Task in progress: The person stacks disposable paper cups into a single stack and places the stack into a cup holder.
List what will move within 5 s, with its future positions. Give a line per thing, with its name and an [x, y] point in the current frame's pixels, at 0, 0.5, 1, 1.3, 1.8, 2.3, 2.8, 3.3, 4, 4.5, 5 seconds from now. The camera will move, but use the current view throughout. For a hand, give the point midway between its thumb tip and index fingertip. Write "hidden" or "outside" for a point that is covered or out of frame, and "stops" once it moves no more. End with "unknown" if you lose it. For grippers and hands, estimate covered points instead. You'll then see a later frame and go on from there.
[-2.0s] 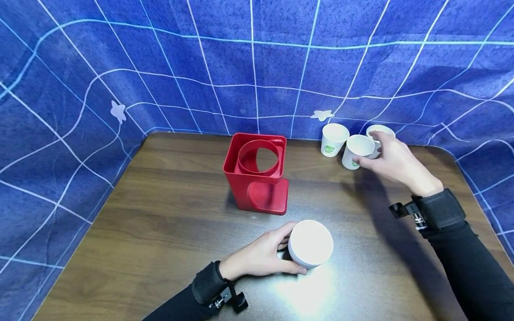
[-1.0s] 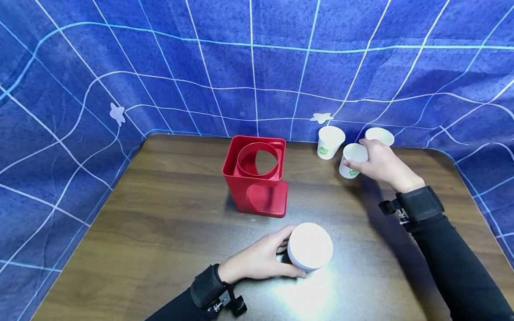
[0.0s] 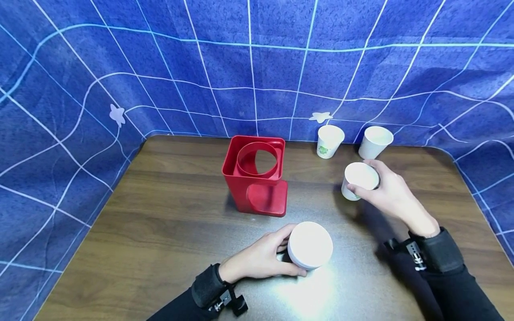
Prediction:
white paper cup with green logo: [359, 180] [358, 187] [358, 190] [360, 190] [360, 192] [359, 199] [357, 209] [353, 218] [345, 225] [338, 227] [335, 228]
right hand: [352, 173] [348, 181] [349, 187] [351, 187] [351, 190] [350, 197] [347, 205] [342, 218] [335, 226] [329, 228] [326, 228]

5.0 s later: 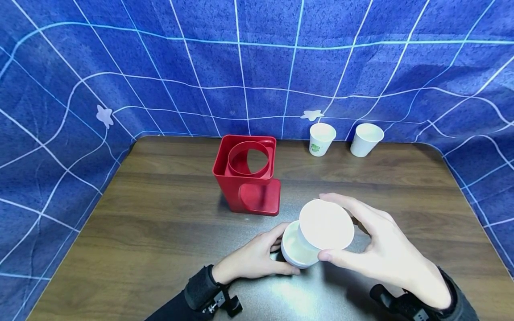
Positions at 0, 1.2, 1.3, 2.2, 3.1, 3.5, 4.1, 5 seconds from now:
white paper cup with green logo: [325, 226] [312, 234] [311, 234] [308, 237] [305, 240] stops
right hand: [317, 227] [303, 232] [302, 232] [298, 234] [294, 239] [293, 240] stops

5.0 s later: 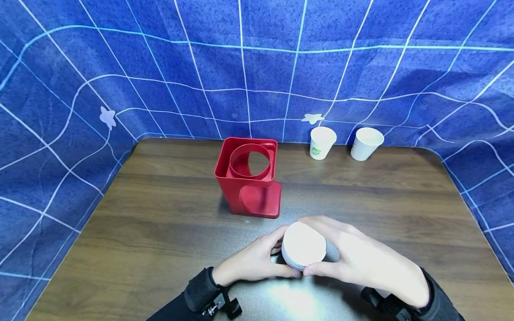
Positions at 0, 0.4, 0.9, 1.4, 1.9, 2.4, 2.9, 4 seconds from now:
right hand: [294, 245] [300, 242] [309, 229] [316, 220] [328, 209] [339, 193] [343, 185] [352, 164]

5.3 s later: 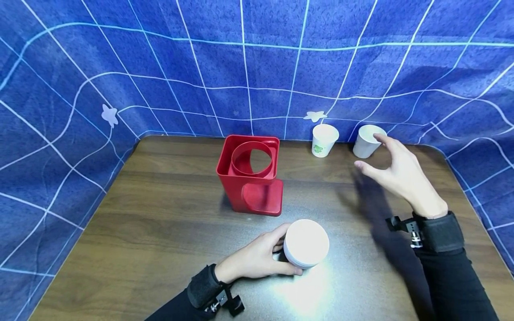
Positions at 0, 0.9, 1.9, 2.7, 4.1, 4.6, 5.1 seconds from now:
white paper cup with green logo: [369, 141] [369, 141] [369, 141] [369, 141] [357, 148] [352, 158] [348, 170]
right hand: [361, 148] [368, 142] [383, 130] [376, 131] [355, 142] [350, 154] [345, 167]

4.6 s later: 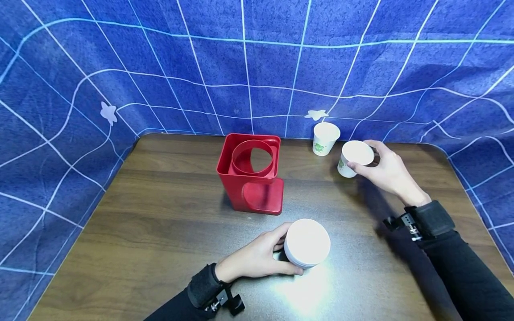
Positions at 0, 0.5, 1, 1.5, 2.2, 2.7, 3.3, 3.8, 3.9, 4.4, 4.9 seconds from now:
white paper cup with green logo: [354, 158] [350, 170] [349, 183] [344, 189] [348, 192] [347, 201] [340, 215] [329, 224] [329, 225] [323, 233] [315, 237]
right hand: [351, 153] [346, 167] [345, 180] [339, 187] [346, 193] [347, 204] [340, 218] [327, 227] [326, 228] [320, 234] [312, 236]

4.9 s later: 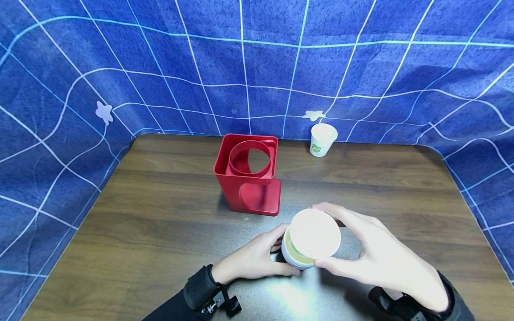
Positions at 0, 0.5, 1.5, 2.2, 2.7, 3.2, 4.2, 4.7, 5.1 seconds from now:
right hand: [309, 235] [305, 236] [299, 241] [298, 241] [297, 243] [297, 243] [323, 154] [327, 134] [326, 131]

